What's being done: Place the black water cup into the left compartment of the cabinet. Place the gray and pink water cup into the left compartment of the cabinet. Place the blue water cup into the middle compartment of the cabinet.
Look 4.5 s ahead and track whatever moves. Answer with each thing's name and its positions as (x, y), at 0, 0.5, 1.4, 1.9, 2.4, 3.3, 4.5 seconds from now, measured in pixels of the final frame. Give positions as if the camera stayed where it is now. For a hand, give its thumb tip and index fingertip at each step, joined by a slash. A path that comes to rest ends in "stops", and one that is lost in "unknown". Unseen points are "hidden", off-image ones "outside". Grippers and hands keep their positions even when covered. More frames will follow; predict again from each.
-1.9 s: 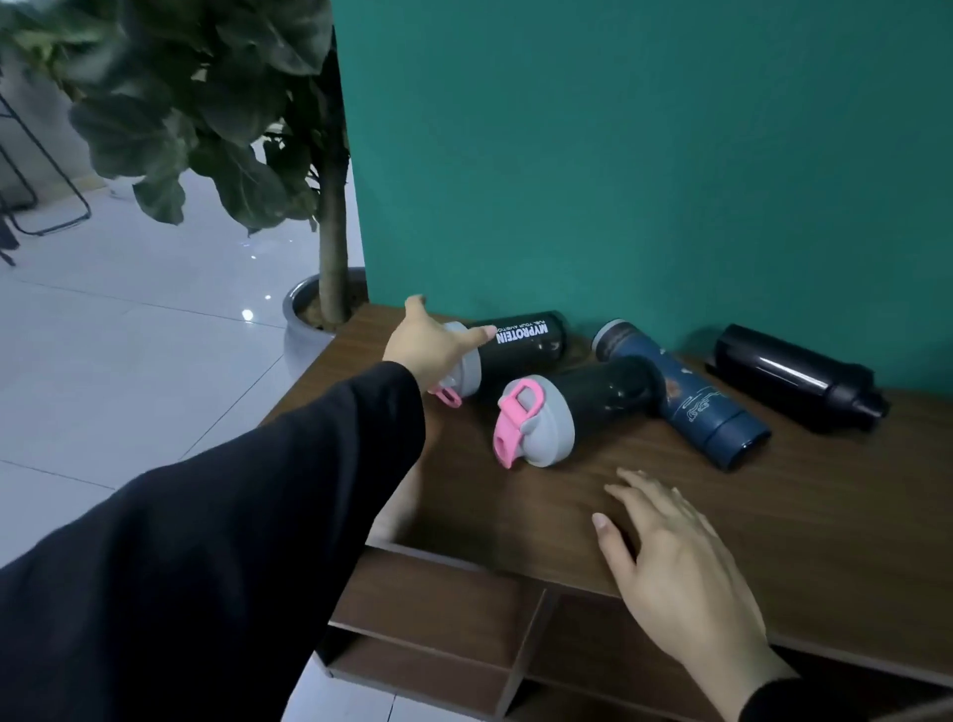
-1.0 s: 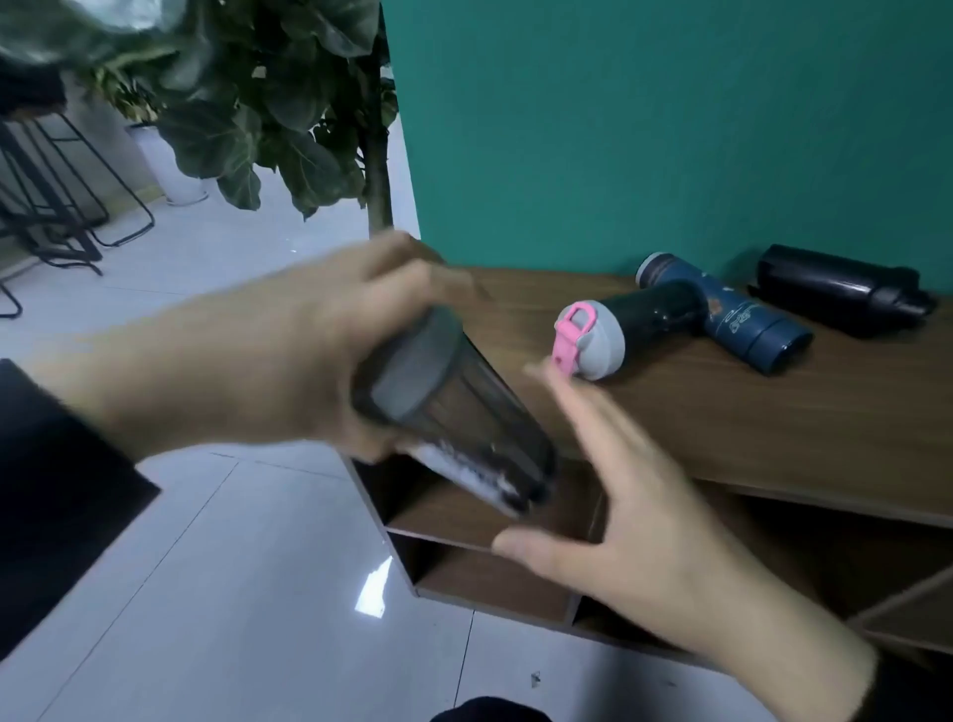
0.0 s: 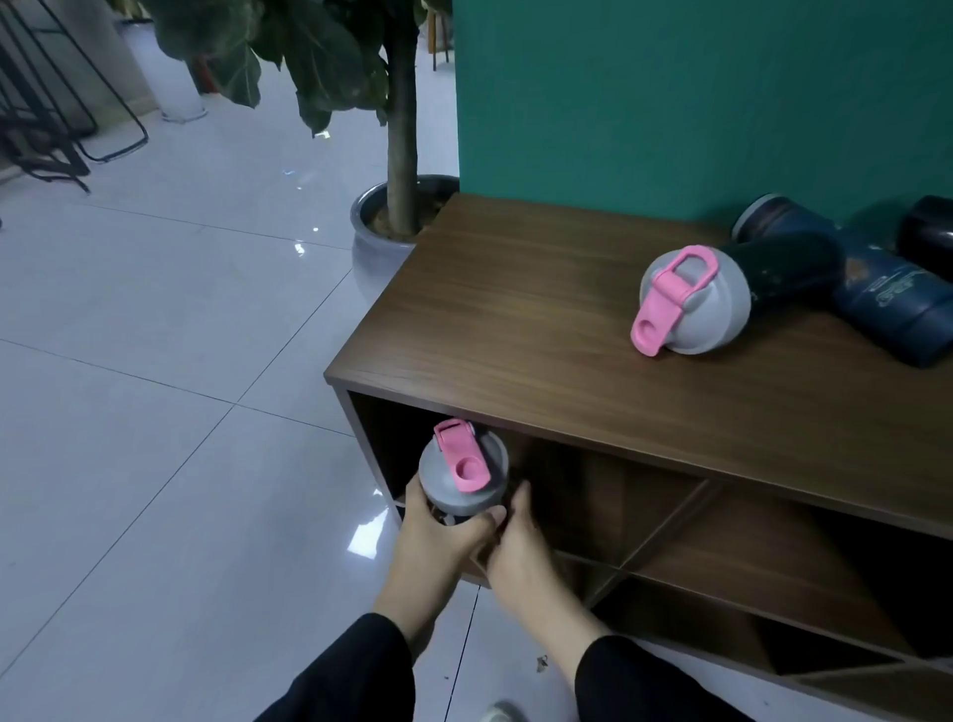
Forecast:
black MyProtein shaker with gray and pink lid: (465, 479) (463, 460) stops
dark shaker with gray and pink lid: (733, 289) (733, 289) (700, 298) (795, 366) (615, 588) (575, 485) (607, 497)
left hand: (504, 524)/(458, 466) (487, 507)/(443, 440) (561, 500)/(595, 515) (598, 558)/(558, 449) (632, 646)/(599, 540) (574, 538)/(537, 469) (699, 578)/(725, 604)
right hand: (507, 477)/(469, 489) (474, 503)/(490, 467) (675, 358)/(686, 238) (796, 503)/(849, 254) (637, 680)/(651, 595) (614, 467)/(596, 464) (906, 328)/outside

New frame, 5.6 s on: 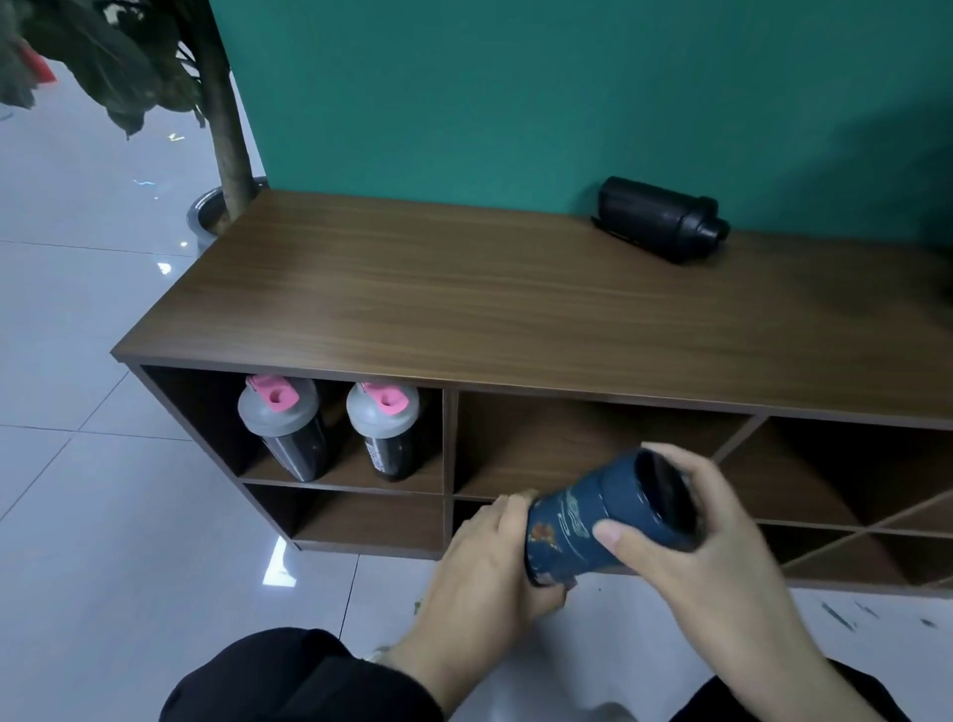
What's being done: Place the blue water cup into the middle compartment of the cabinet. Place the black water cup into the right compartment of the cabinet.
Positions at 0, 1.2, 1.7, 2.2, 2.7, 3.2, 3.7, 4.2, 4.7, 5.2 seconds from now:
blue patterned thermos: (608, 515) (523, 436) (513, 435) stops
black sport bottle: (661, 219) (661, 219) (661, 219) (661, 219) (661, 219) (664, 220) (684, 229) (696, 560) (630, 490) (612, 452)
left hand: (571, 581)/(547, 498) (520, 472)/(505, 439) (516, 474)/(494, 431) (531, 471)/(542, 478) (516, 323)/(519, 319) (529, 332)/(517, 335) (533, 320)/(521, 319) (693, 643)/(666, 486) (641, 556)/(606, 464) (620, 480)/(584, 427)
right hand: (586, 548)/(622, 468) (499, 462)/(527, 422) (513, 438)/(504, 442) (563, 468)/(546, 479) (697, 289)/(750, 261) (660, 248)/(727, 199) (697, 234)/(747, 210) (706, 614)/(709, 466) (591, 515)/(653, 472) (601, 476)/(635, 419)

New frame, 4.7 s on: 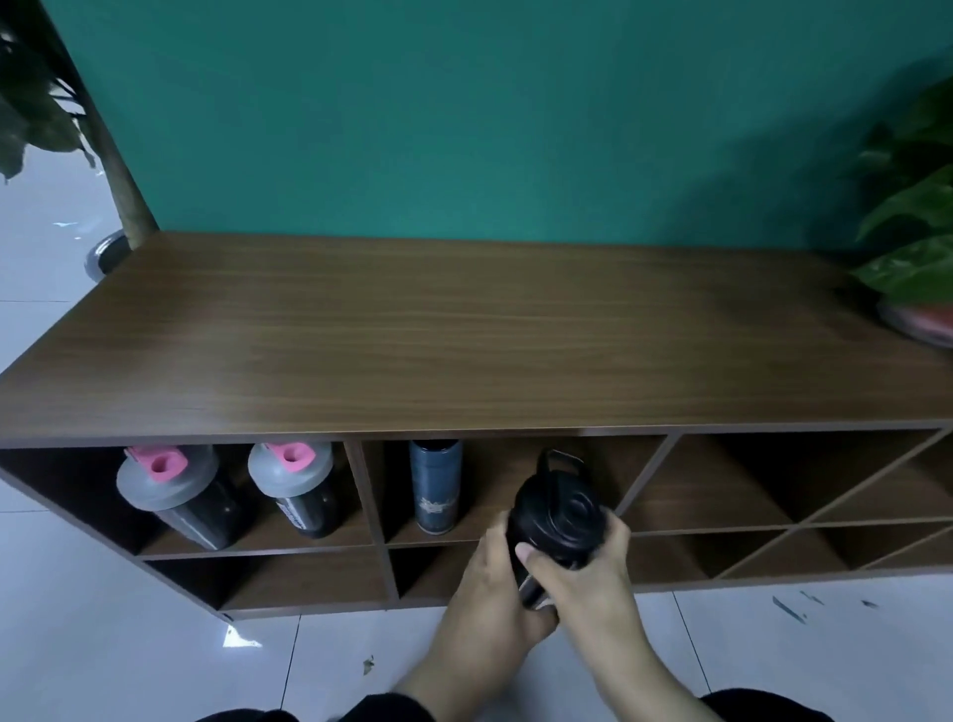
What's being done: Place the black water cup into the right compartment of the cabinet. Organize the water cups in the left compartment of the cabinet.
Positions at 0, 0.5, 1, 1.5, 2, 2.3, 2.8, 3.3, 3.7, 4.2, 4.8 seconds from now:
black sport bottle: (555, 524) (542, 483) (540, 481) (544, 485) (554, 486) stops
left hand: (565, 599)/(526, 501) (548, 513)/(511, 458) (544, 512)/(507, 464) (545, 530)/(516, 476) (523, 535)/(519, 521) (465, 539)/(453, 527) (445, 515)/(428, 482) (439, 513)/(434, 487) (441, 512)/(433, 483) (360, 556)/(376, 552) (292, 507)/(288, 481)
right hand: (512, 559)/(576, 503) (530, 510)/(562, 445) (532, 504)/(562, 450) (553, 507)/(564, 464) (558, 531)/(551, 537) (502, 510)/(493, 486) (472, 515)/(461, 486) (469, 522)/(462, 487) (470, 527)/(460, 487) (407, 575)/(409, 590) (299, 494)/(318, 474)

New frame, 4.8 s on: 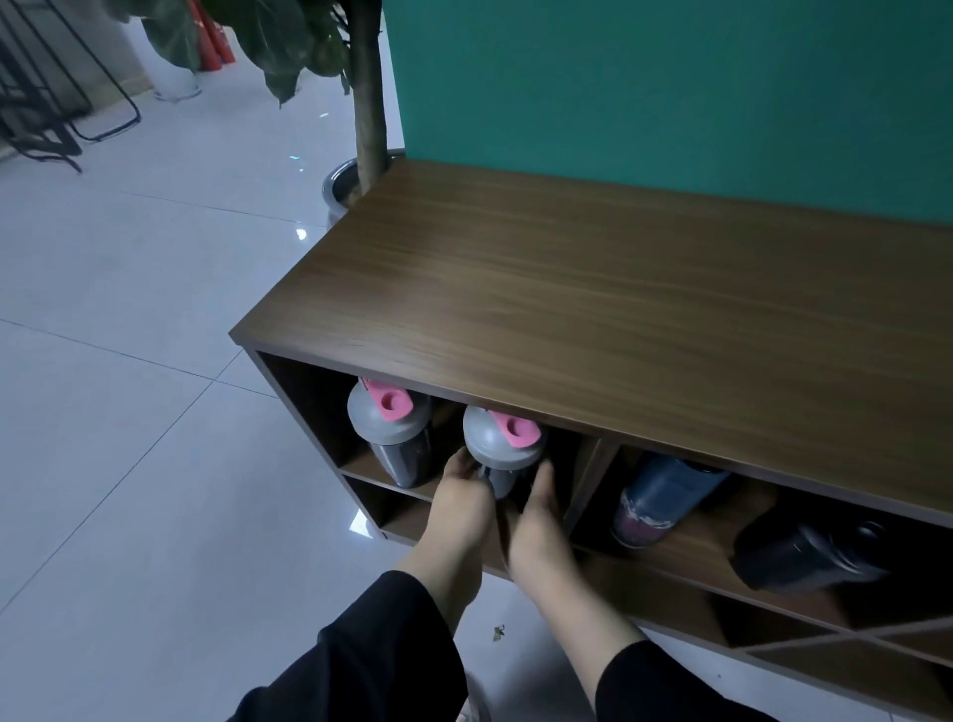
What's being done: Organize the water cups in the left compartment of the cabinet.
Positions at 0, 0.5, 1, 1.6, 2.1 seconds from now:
left hand: (497, 480)/(488, 446) (496, 472)/(489, 439) (380, 480)/(378, 468) (348, 425)/(370, 428) (344, 417)/(384, 419)
right hand: (506, 468)/(521, 448) (505, 514)/(536, 465) (440, 537)/(435, 497) (386, 474)/(400, 438) (402, 470)/(419, 433)

